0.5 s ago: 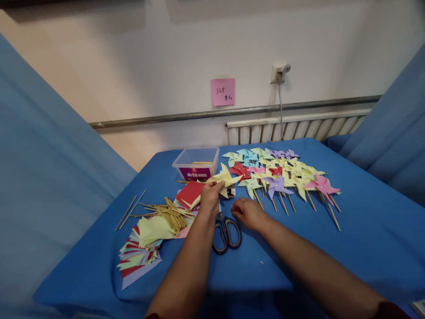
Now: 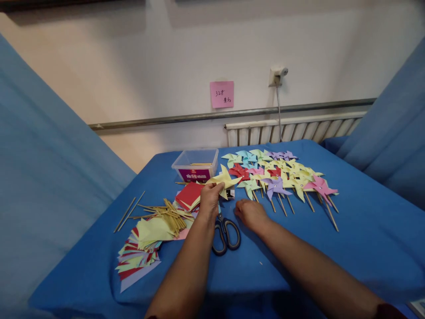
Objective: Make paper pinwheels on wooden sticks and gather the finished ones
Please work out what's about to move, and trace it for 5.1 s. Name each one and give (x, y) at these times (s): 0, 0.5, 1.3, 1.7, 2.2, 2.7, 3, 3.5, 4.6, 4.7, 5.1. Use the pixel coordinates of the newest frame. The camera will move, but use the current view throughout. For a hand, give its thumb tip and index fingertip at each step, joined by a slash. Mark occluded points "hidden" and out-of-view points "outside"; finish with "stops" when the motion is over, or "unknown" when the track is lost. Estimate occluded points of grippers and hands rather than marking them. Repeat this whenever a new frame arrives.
yellow paper pinwheel head: (226, 180) (225, 180) (226, 180) (234, 184) (236, 184) (236, 184) (236, 183) (236, 183) (239, 184) stops
left hand: (226, 183)/(224, 185) (226, 183)/(223, 184) (226, 183)/(224, 184) (231, 186)/(229, 189) (237, 187)/(234, 192) stops
right hand: (237, 212)/(237, 212) (240, 211)/(239, 214) (241, 209)/(240, 211) (238, 191)/(238, 192) (240, 187)/(240, 189) (240, 187)/(240, 188) (241, 187)/(240, 188) (240, 187)/(240, 189) (239, 188)/(239, 187) (240, 188)/(240, 188) (240, 187)/(243, 191)

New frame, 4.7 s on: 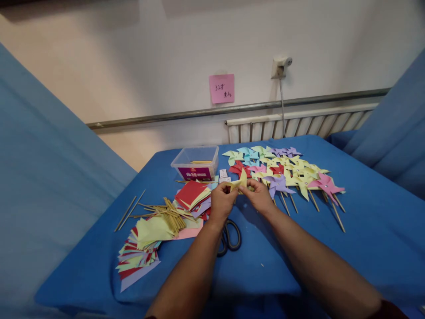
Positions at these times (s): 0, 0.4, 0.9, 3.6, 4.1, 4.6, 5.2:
yellow paper pinwheel head: (240, 183) (241, 183) (241, 183) (244, 190) (234, 184) (224, 179) (201, 172)
small bunch of wooden sticks: hidden hidden hidden hidden hidden (250, 147) (219, 193)
right hand: (240, 187)/(240, 187) (241, 186)/(243, 190) (241, 187)/(241, 189) (177, 227)/(175, 223) unknown

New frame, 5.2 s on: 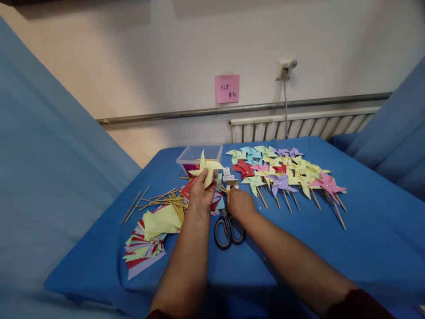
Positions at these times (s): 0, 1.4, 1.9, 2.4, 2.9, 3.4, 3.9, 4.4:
yellow paper pinwheel head: (207, 167) (225, 174) (233, 176) stops
small bunch of wooden sticks: (223, 189) (231, 201) (231, 201) (231, 201) (231, 201) (231, 201) hidden hidden
single wooden stick: hidden (246, 196) (244, 188) (243, 187) (247, 201) (245, 201) (241, 202) (240, 202)
left hand: (207, 170)/(205, 169) (226, 174)/(224, 175) (238, 177)/(236, 178) (238, 179)/(236, 179) (237, 179)/(233, 179) (234, 178)/(230, 181) (236, 180)/(232, 183) (235, 180)/(231, 185)
right hand: (231, 193)/(232, 196) (241, 182)/(239, 180) (240, 184)/(236, 182) (241, 183)/(237, 182) (240, 185)/(237, 185) (239, 183)/(239, 187) stops

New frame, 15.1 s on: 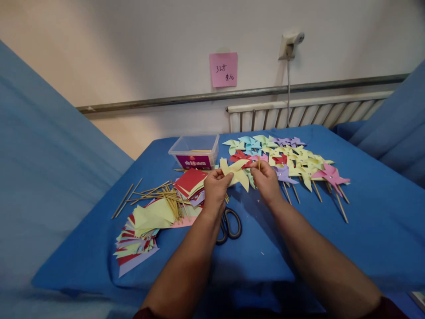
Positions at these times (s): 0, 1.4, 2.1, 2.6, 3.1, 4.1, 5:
yellow paper pinwheel head: (234, 171) (225, 168) (233, 170) stops
single wooden stick: (260, 177) hidden (242, 188) (242, 190) (243, 194) stops

